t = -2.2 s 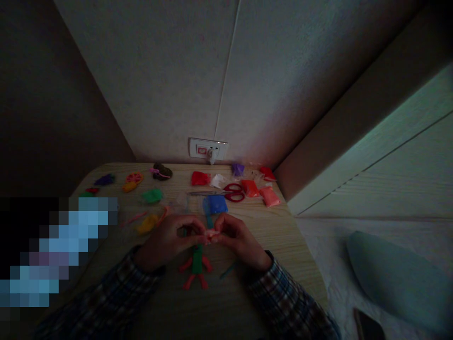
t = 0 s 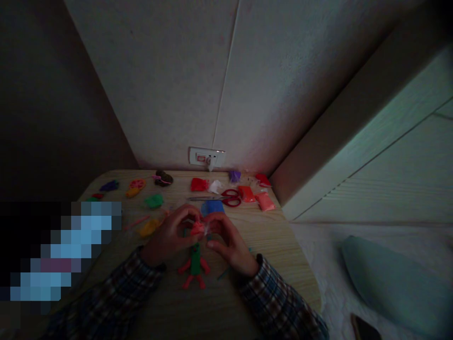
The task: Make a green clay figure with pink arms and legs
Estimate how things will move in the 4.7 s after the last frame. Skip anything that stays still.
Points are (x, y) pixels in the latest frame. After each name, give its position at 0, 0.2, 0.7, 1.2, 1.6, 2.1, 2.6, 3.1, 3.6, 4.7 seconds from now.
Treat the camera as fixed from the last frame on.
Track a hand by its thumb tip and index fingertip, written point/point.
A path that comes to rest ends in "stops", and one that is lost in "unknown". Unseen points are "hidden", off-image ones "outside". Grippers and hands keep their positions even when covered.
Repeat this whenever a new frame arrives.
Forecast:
left hand: (203, 233)/(200, 225) (200, 232)/(196, 225) (203, 233)/(199, 228) (203, 233)/(196, 227) (202, 233)/(196, 223) (202, 228)/(197, 221) (201, 231)/(197, 223) (202, 225)/(201, 223) (201, 223)/(199, 227) (203, 231)/(200, 229)
right hand: (205, 245)/(206, 224) (204, 237)/(212, 227) (202, 238)/(209, 238) (212, 227)/(218, 232) (215, 226)/(217, 228) (211, 231)/(215, 234) (214, 231)/(217, 232) stops

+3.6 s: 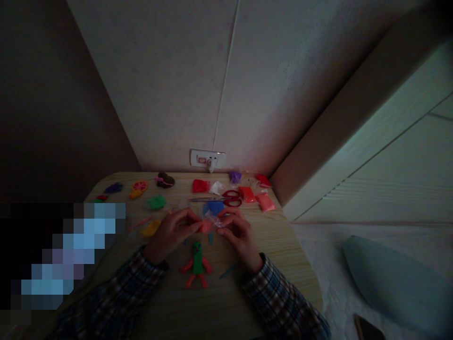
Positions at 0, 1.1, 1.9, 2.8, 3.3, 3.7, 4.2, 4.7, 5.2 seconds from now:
small plastic bag of pink clay: (208, 224) (210, 229) (210, 226) (207, 228) (207, 231) stops
left hand: (203, 224)/(200, 227) (205, 231)/(201, 229) (205, 227)/(202, 226) (200, 232)/(196, 229) (202, 229)/(202, 228) (211, 240)/(206, 232) (207, 236)/(206, 228) (204, 237)/(206, 230) (204, 230)/(202, 226)

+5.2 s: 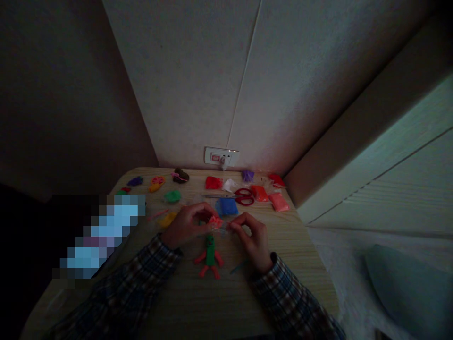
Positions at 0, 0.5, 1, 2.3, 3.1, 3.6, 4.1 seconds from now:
small plastic bag of pink clay: (218, 225) (216, 225) (219, 229) (222, 226) (243, 208) (250, 213) hidden
left hand: (217, 224)/(216, 220) (217, 220)/(210, 219) (220, 233)/(213, 223) (218, 221)/(208, 222) (195, 196)/(193, 196) (195, 209)/(194, 197) (197, 211)/(199, 202)
right hand: (230, 222)/(231, 231) (228, 222)/(230, 227) (229, 223)/(234, 230) (228, 227)/(233, 248) (253, 205)/(248, 215) (264, 206)/(264, 208) (246, 211)/(240, 208)

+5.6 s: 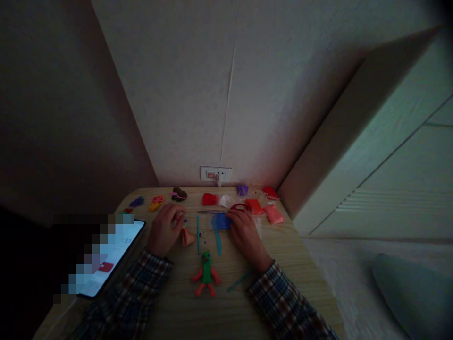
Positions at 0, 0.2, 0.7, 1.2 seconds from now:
left hand: (181, 214)/(185, 214) (190, 221)/(192, 224) (196, 236)/(200, 229) (190, 232)/(199, 229)
right hand: (233, 223)/(224, 214) (223, 231)/(219, 217) (227, 228)/(220, 220) (226, 230)/(220, 221)

